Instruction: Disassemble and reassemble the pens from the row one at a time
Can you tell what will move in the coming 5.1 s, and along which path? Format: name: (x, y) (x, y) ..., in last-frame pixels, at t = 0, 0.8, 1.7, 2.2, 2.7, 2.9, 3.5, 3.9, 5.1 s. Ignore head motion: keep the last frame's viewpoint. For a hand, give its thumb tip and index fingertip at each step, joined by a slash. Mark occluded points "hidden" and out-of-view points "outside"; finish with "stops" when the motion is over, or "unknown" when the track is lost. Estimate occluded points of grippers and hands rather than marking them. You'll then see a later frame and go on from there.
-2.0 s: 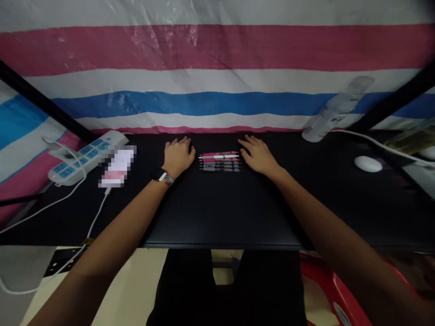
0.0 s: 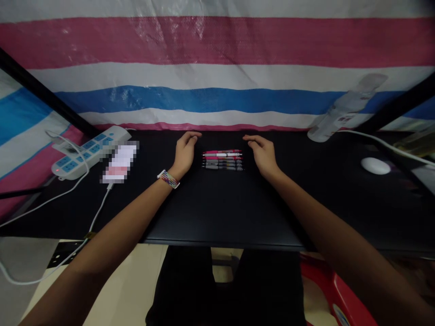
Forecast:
gray pen: (222, 168) (223, 178) (218, 195) (221, 202) (222, 149) (219, 136) (221, 143) stops
gray pen: (222, 165) (224, 174) (219, 191) stops
gray pen: (222, 161) (224, 171) (219, 187) stops
bunch of pink and white pens: (222, 155) (224, 163) (220, 178) stops
left hand: (195, 137)/(202, 136) (210, 145)/(217, 148) (203, 165)/(209, 168) (203, 169)/(208, 170) (217, 152)/(217, 152) (213, 137)/(211, 139) (213, 144)/(209, 150) (208, 139)/(205, 155) (211, 141)/(206, 143)
right hand: (249, 142)/(241, 138) (237, 156)/(226, 145) (230, 187)/(222, 189) (227, 205)/(224, 207) (230, 149)/(231, 150) (233, 131)/(234, 137) (229, 141)/(234, 144) (226, 145)/(232, 144) (234, 142)/(238, 142)

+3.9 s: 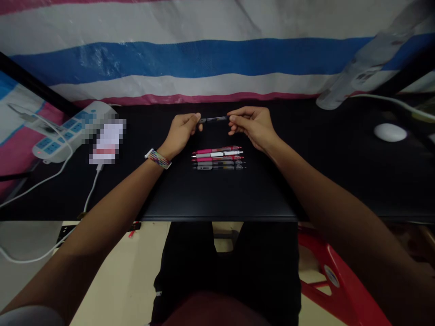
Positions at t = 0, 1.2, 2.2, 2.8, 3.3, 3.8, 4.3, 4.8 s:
gray pen: (215, 119) (216, 117) (223, 110) (224, 110) (216, 117) stops
left hand: (203, 109)/(201, 130) (205, 112)/(200, 116) (195, 114)/(194, 109) (192, 114)/(193, 107) (200, 119)/(200, 113) (204, 120)/(203, 115) (204, 118)/(202, 107) (203, 116)/(203, 109)
right hand: (223, 115)/(230, 115) (232, 112)/(237, 112) (241, 108)/(245, 107) (242, 109)/(246, 107) (235, 114)/(237, 111) (233, 115)/(234, 113) stops

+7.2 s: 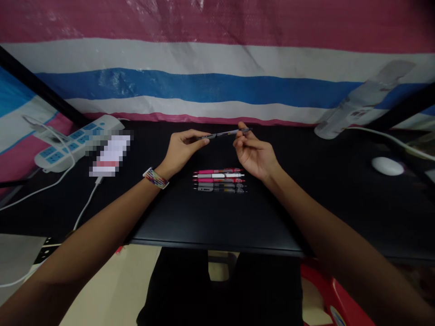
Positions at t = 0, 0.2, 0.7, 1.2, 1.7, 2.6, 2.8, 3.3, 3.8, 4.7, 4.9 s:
gray pen: (223, 134) (223, 134) (222, 133) (221, 133) (220, 133) (219, 163) (219, 165) stops
gray pen: (220, 189) (220, 189) (220, 189) (220, 189) (220, 189) (220, 189) (220, 189) (220, 189) (220, 189) (216, 197) (216, 198)
left hand: (213, 140)/(211, 134) (213, 140)/(210, 134) (213, 140)/(210, 134) (211, 139)/(208, 133) (210, 139)/(207, 136) (214, 159)/(210, 162) (213, 162)/(210, 165) (213, 166)/(212, 168) (213, 163)/(212, 166) (212, 159)/(212, 165) (212, 154)/(212, 162)
right hand: (240, 136)/(237, 125) (245, 127)/(237, 128) (243, 133)/(241, 123) (239, 131)/(238, 124) (240, 128)/(235, 124) (229, 166)/(228, 165) (230, 167)/(228, 167) (229, 166)/(228, 169) (227, 169)/(225, 173) (213, 199)/(214, 200) (214, 197)/(214, 201)

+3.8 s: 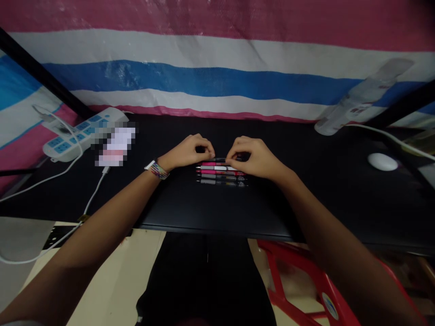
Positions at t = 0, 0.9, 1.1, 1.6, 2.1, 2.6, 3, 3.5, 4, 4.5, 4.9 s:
gray pen: (222, 182) (217, 188) (217, 189) (227, 149) (223, 137) (219, 135) (221, 133) (219, 133) (219, 132) (219, 130) (226, 129)
left hand: (215, 156)/(214, 158) (214, 152)/(214, 157) (215, 147)/(214, 155) (223, 147)/(216, 152) (214, 139)/(211, 141) (207, 128)/(202, 146) (208, 127)/(206, 134) (209, 132)/(204, 129) (204, 127)/(202, 133) (201, 132)/(198, 127) (199, 125)/(198, 129)
right hand: (228, 160)/(227, 165) (214, 190)/(216, 190) (215, 187)/(215, 190) (227, 149)/(223, 149) (241, 130)/(239, 131) (233, 135)/(233, 131) (234, 132)/(236, 130) (235, 132)/(236, 130) (236, 131)/(237, 129) (239, 130)/(241, 128) (244, 128)/(246, 126)

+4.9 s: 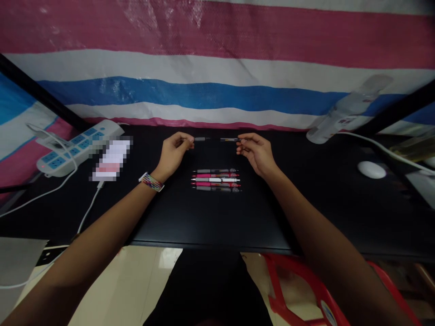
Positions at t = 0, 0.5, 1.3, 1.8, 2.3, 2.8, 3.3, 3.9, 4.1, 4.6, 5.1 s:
left hand: (194, 138)/(193, 141) (191, 130)/(191, 147) (196, 132)/(191, 151) (198, 135)/(191, 155) (207, 147)/(203, 133) (204, 140)/(204, 147) (207, 147)/(208, 144) (209, 146)/(207, 142) (208, 144)/(206, 140) stops
right hand: (238, 140)/(239, 137) (240, 139)/(241, 136) (238, 141)/(238, 140) (229, 147)/(230, 143) (229, 146)/(231, 143) (230, 145)/(231, 142) (232, 144)/(232, 142) (239, 142)/(235, 136) (242, 139)/(235, 134) (239, 137)/(236, 135) (244, 135)/(235, 133)

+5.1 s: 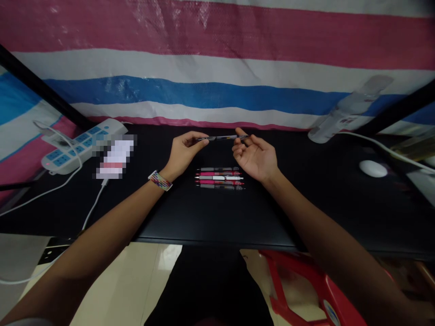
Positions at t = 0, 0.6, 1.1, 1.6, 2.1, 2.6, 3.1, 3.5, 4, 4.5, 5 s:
gray pen: (222, 138) (222, 138) (220, 138) (219, 158) (219, 167) (218, 167) (212, 168) stops
gray pen: (220, 187) (220, 187) (220, 187) (220, 187) (220, 187) (220, 187) (213, 187) (214, 193) (218, 185) (223, 159) (223, 149)
left hand: (211, 141)/(208, 138) (212, 142)/(209, 139) (211, 142)/(207, 139) (215, 158)/(215, 157) (214, 164)/(213, 165) (212, 157)/(213, 162) (211, 155)/(213, 161) (211, 155)/(213, 162) (213, 152)/(212, 159) (221, 162)/(221, 156) (211, 150)/(209, 147)
right hand: (247, 133)/(238, 131) (245, 132)/(238, 131) (246, 130)/(236, 132) (231, 155)/(231, 155) (231, 164)/(227, 166) (230, 164)/(227, 167) (211, 187)/(215, 191) (207, 195)/(210, 192) (211, 184)/(212, 187) (223, 160)/(218, 159) (239, 141)/(237, 143)

